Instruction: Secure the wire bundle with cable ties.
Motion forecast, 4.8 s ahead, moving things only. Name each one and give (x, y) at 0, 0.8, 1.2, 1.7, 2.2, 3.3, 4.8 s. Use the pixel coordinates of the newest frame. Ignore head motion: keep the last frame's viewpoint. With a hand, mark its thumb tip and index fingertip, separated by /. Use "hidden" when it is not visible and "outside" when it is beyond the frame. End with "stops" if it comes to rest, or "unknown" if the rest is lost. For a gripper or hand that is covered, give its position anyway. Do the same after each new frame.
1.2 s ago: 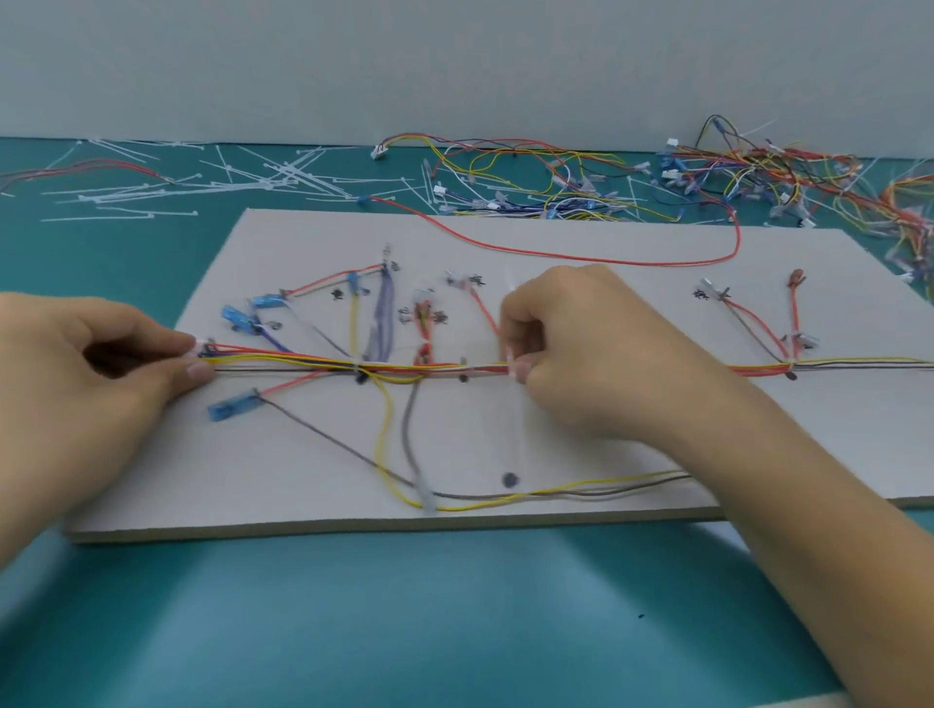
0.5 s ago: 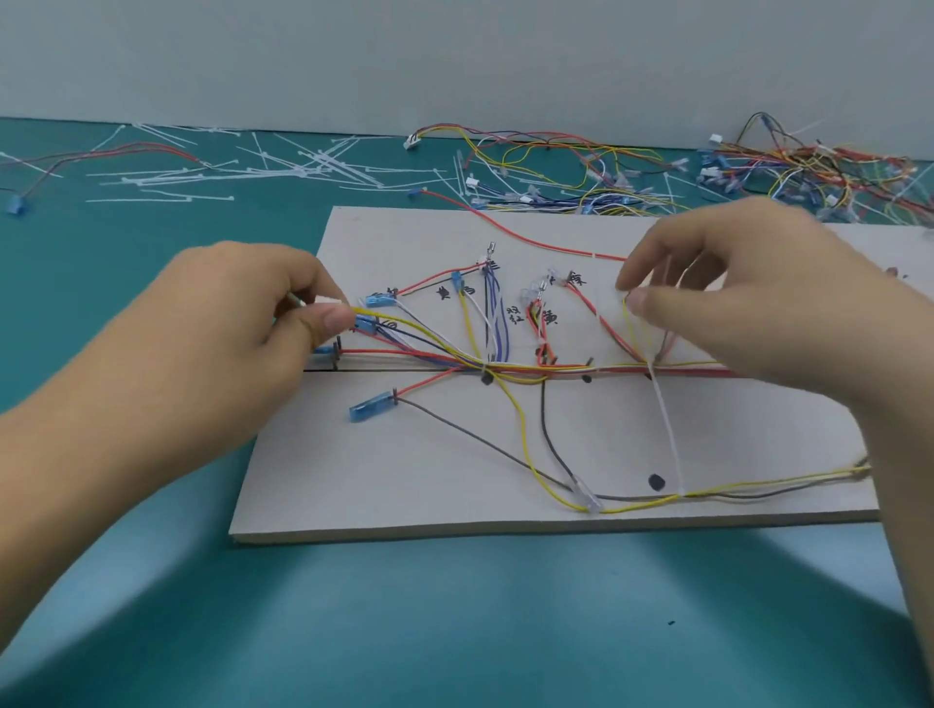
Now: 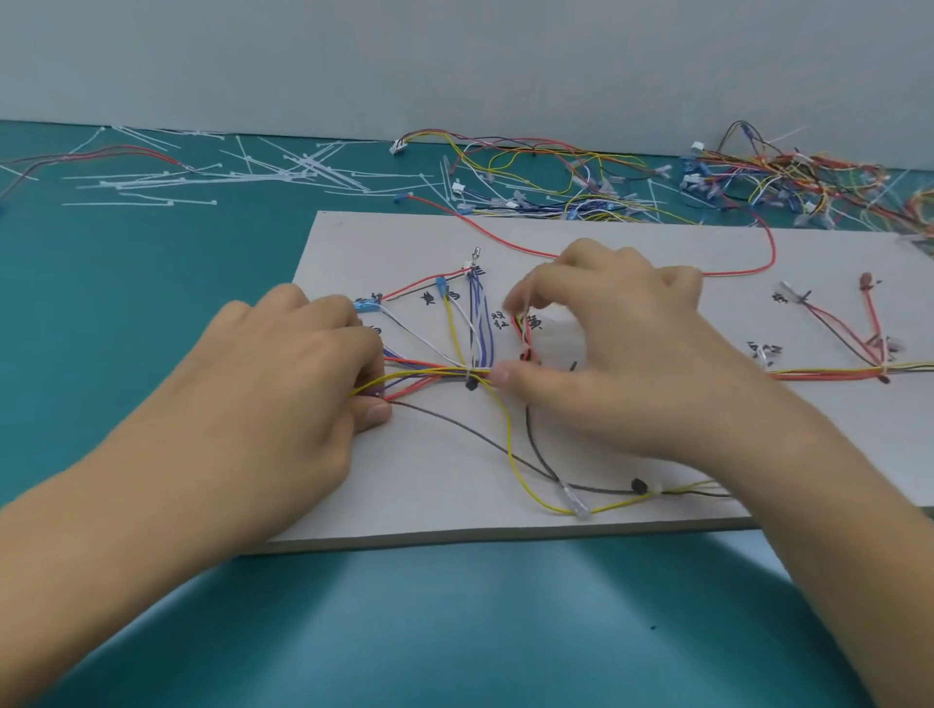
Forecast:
multicolored wire harness with cable ties: (562, 372) (566, 356) (560, 335) (560, 320) (549, 318) (582, 257) (421, 244)
left hand: (381, 398)/(368, 399) (361, 203)/(360, 262) (330, 216)/(364, 259) (348, 323)/(426, 297) (389, 307)/(395, 303) (472, 351)/(488, 330) unknown
right hand: (483, 365)/(505, 327) (518, 350)/(501, 349) (495, 311)/(507, 317) (458, 300)/(490, 310) (459, 311)/(507, 304) (532, 274)/(544, 236) (644, 413)/(657, 380)

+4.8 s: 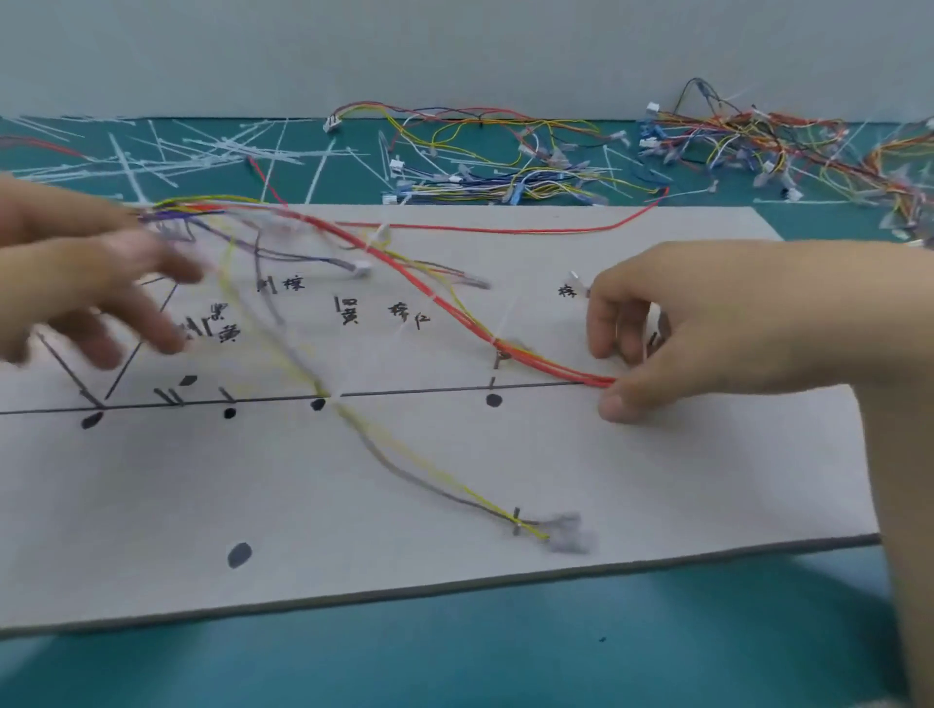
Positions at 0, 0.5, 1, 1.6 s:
multicolored wire harness with cable ties: (328, 229) (382, 216) (407, 206) (426, 312)
right hand: (590, 403)/(605, 364) (622, 288)/(629, 307) (732, 158)/(730, 173) (396, 337)/(435, 269)

